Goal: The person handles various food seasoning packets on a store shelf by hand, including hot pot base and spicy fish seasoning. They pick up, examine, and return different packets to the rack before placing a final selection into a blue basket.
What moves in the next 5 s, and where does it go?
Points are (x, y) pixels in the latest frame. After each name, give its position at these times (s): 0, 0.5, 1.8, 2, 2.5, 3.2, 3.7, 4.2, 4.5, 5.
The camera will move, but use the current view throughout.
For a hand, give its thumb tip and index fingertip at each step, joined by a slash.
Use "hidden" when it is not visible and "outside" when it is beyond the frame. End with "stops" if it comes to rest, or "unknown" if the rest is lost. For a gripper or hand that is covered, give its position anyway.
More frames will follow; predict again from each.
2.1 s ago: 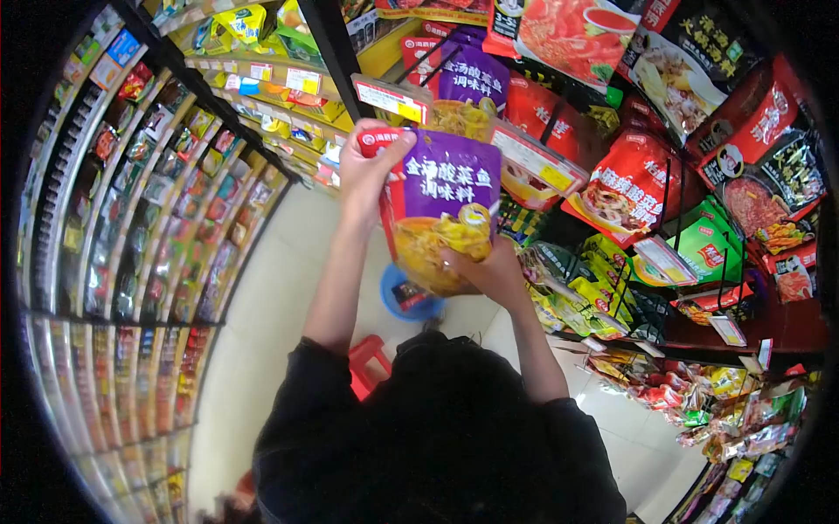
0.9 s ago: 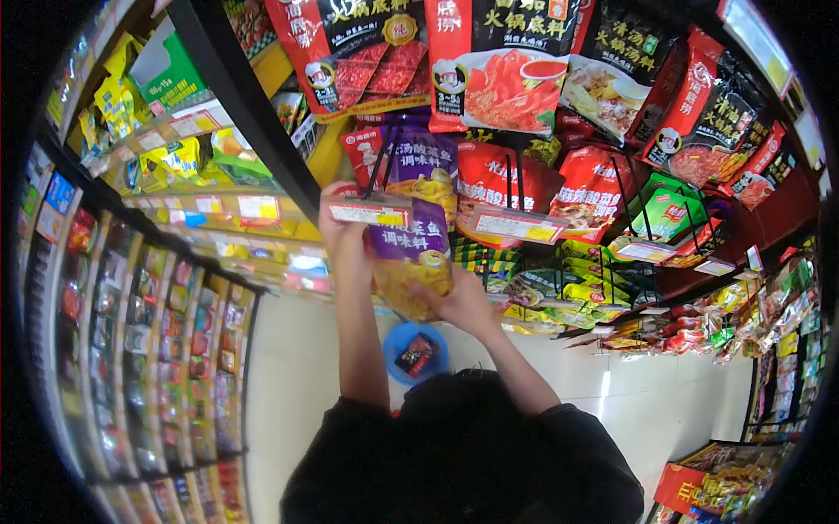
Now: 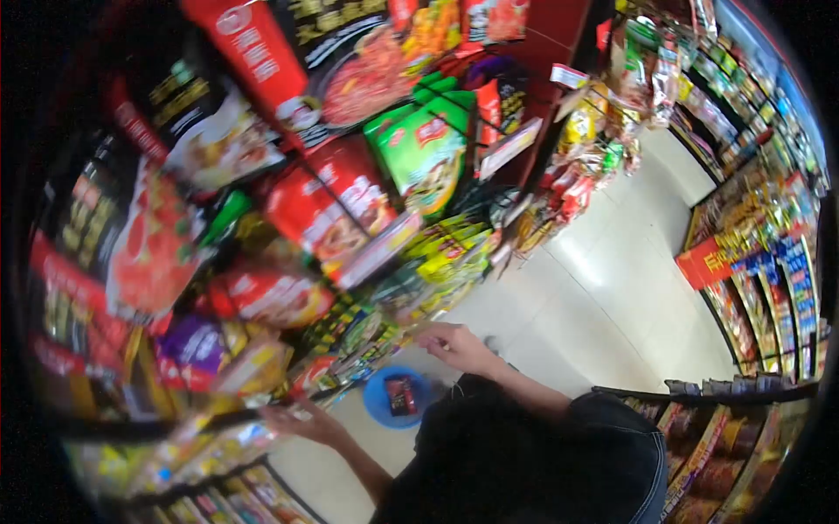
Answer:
black and red spicy stir-fry seasoning packet: (499, 107) (499, 107) (555, 259) (532, 221) (479, 37) (483, 32) (454, 14) (436, 10) stops
tomato hot pot base packet: (496, 18) (496, 18) (496, 18) (496, 18) (496, 18) (496, 18) (496, 18) (496, 18) (496, 18) outside
left hand: (296, 395)/(260, 410) (454, 366)/(453, 362) (520, 309)/(518, 299) (539, 214)/(547, 164) outside outside outside (486, 8)/outside (690, 230)/(704, 183) (710, 329)/(757, 325)
right hand: (430, 346)/(419, 340) (540, 185)/(535, 170) (578, 267)/(565, 236) (600, 250)/(585, 203) (564, 95)/(542, 61) (564, 82)/(537, 53) (628, 137)/(586, 119) (574, 214)/(561, 207) (572, 176)/(563, 175) (508, 14)/outside

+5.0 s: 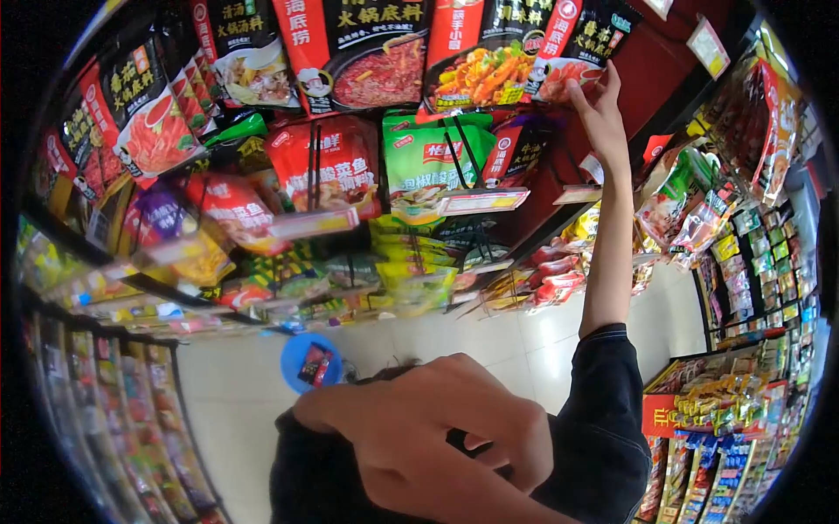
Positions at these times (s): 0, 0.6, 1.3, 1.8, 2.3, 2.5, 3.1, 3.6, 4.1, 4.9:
tomato hot pot base packet: (579, 55) (659, 131) (298, 217) (124, 212) (128, 150) (127, 154) (167, 102) (138, 145) stops
left hand: (495, 483)/outside (423, 413)/(450, 414) (208, 187)/(201, 126) (58, 172)/(62, 151) unknown
right hand: (571, 82)/(603, 66) (708, 147)/(692, 148) (356, 263)/(357, 225) (126, 250)/(151, 229) (96, 205)/(111, 176) (100, 204)/(118, 179) (139, 193)/(159, 164) (357, 313)/(349, 314) (402, 313)/(397, 316) (434, 323)/(428, 325)

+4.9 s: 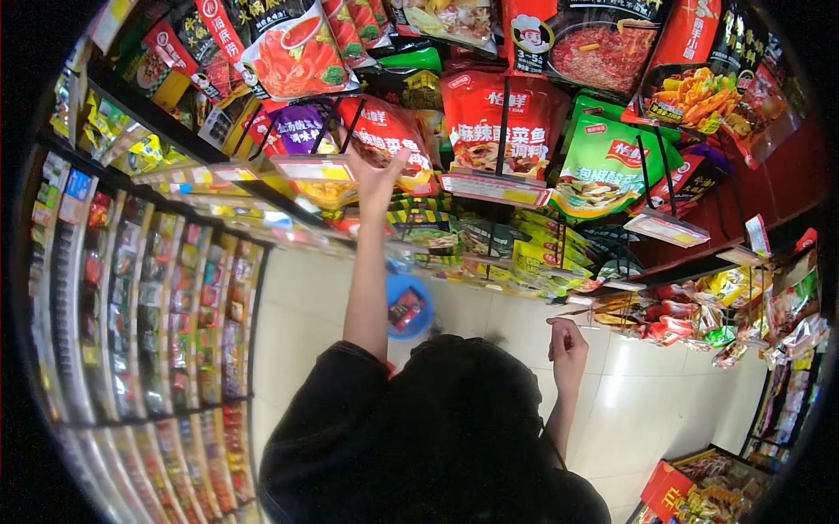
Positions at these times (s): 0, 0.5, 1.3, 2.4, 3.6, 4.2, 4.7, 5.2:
red spicy pickled fish seasoning packet: (391, 144) (406, 146) (377, 220) (494, 237) (499, 142) stops
beef tallow hot pot base packet: (684, 181) (684, 181) (684, 181) (684, 181) (684, 181) (682, 185) (693, 254) (599, 346)
left hand: (410, 151)/(349, 128) (407, 153)/(360, 132) (351, 238)/(344, 216) (495, 195)/(491, 164) (470, 187)/(435, 152) (493, 339)/(500, 323) (513, 348)/(518, 337) (555, 324)/(556, 308)
right hand: (557, 324)/(549, 324) (534, 323)/(527, 323) (511, 270)/(510, 249) (527, 211)/(528, 204) (629, 291)/(629, 283) (679, 238)/(675, 228) (691, 293)/(692, 276) (597, 372)/(604, 353)

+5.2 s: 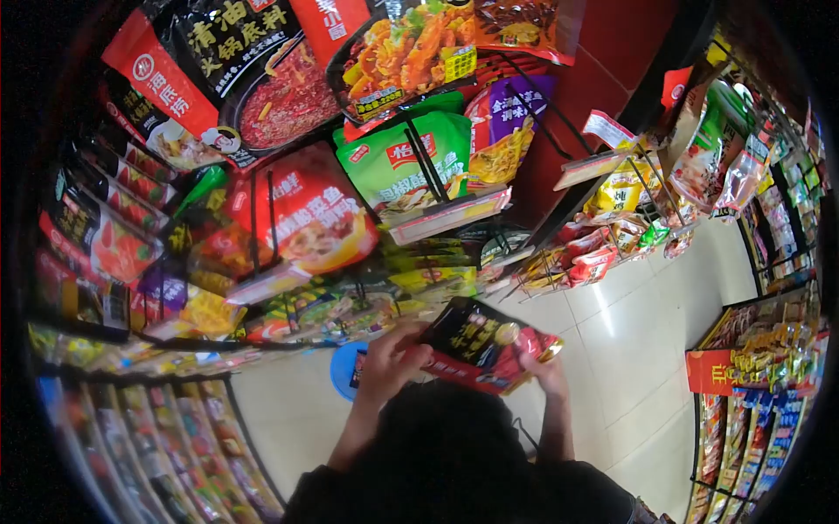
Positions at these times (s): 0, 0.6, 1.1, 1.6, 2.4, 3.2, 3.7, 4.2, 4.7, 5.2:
beef tallow hot pot base packet: (485, 346) (158, 404) (59, 289) (72, 293) (78, 289) (76, 277) stops
purple and red fish seasoning packets: (505, 128) (505, 128) (505, 128) (505, 128) (505, 128) (505, 128) (508, 119) (515, 170) (553, 242) (535, 280)
left hand: (426, 349)/(425, 332) (83, 402)/(78, 390) unknown
right hand: (520, 358)/(520, 334) (295, 445)/(281, 434) (238, 433)/(241, 430) (280, 398)/(288, 408) (287, 388)/(291, 399) (458, 298)/(457, 280) (517, 176)/(504, 171) (539, 222)/(519, 208) (563, 297)/(541, 279) (543, 339)/(534, 317)

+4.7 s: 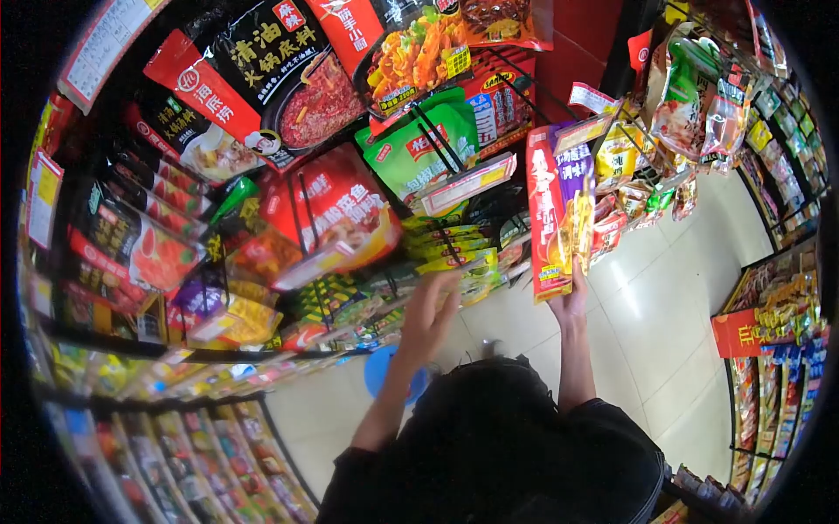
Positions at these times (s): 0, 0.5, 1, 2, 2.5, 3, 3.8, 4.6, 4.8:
purple and red fish seasoning packets: (561, 207) (551, 242) (515, 322) (227, 359) (231, 343) (207, 334) (217, 327) stops
clear packet of red chili base with black top: (256, 249) (256, 249) (256, 249) (256, 249) (256, 249) (256, 249) (256, 249) (298, 333) (315, 351)
left hand: (457, 293)/(457, 276) (535, 263)/(528, 241) (431, 362)/(430, 339) (183, 350)/(173, 346) (189, 333)/(180, 329) (179, 313)/(161, 323) (285, 286)/(287, 278) (327, 349)/(321, 322) (359, 379)/(355, 351)
right hand: (580, 260)/(557, 247) (567, 302)/(556, 285) (545, 350)/(536, 319) (278, 376)/(280, 368) (274, 367)/(279, 358) (320, 378)/(312, 374) (433, 350)/(422, 345) (509, 322)/(499, 322) (491, 318)/(481, 320)

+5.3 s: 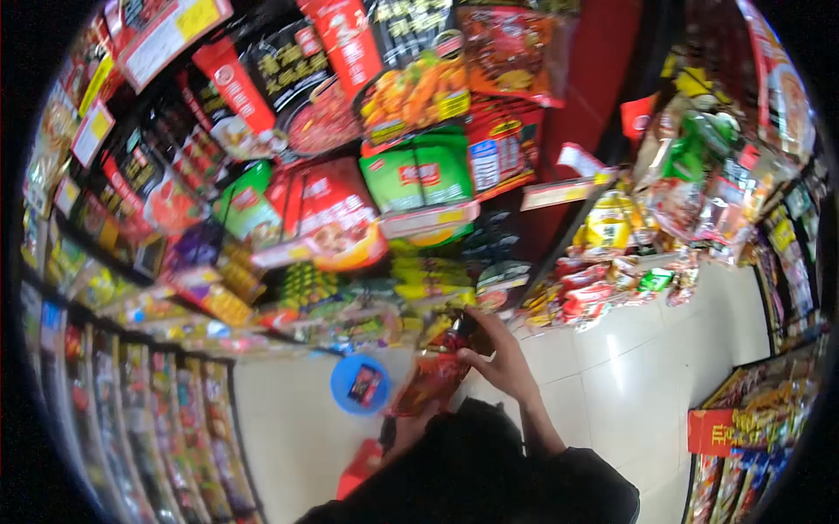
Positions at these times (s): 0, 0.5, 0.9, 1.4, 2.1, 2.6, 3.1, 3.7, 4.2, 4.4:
clear packet of red chili base with black top: (439, 364) (522, 282) (570, 69) (548, 60) (496, 59) stops
green pickled fish seasoning packets: (249, 207) (249, 207) (249, 207) (249, 207) (249, 207) (249, 207) (248, 224) (225, 287) (289, 306) (284, 324)
left hand: (439, 402)/(430, 381) (514, 362)/(512, 333) (513, 353)/(523, 346) (496, 358)/(502, 356) (412, 385)/(401, 382) (406, 422)/(402, 414) (364, 422)/(365, 416) (349, 419)/(351, 416) (338, 394)/(337, 387) (315, 365)/(316, 358)
right hand: (462, 356)/(475, 309) (583, 216)/(590, 201) outside outside (528, 6)/outside (340, 339)/(329, 332) (282, 240)/(279, 238) (271, 308)/(271, 297) (297, 349)/(311, 327) (348, 365)/(358, 346)

